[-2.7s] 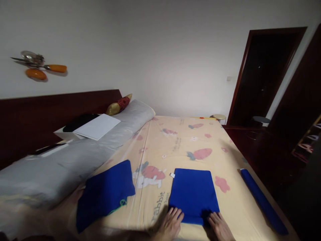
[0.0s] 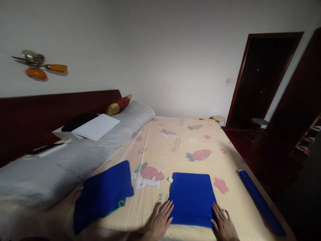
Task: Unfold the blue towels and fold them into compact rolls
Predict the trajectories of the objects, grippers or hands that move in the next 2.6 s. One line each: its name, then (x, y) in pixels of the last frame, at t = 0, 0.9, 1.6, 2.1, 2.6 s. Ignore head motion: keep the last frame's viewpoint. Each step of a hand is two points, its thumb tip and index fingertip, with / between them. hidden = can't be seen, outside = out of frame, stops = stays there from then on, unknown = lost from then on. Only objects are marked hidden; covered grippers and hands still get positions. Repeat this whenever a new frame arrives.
left hand: (170, 217)/(176, 205) (174, 220)/(179, 214) (171, 217)/(178, 205) (180, 228)/(186, 211) (178, 222)/(185, 211)
right hand: (212, 220)/(210, 206) (210, 223)/(205, 214) (210, 221)/(208, 207) (205, 229)/(201, 212) (207, 227)/(201, 214)

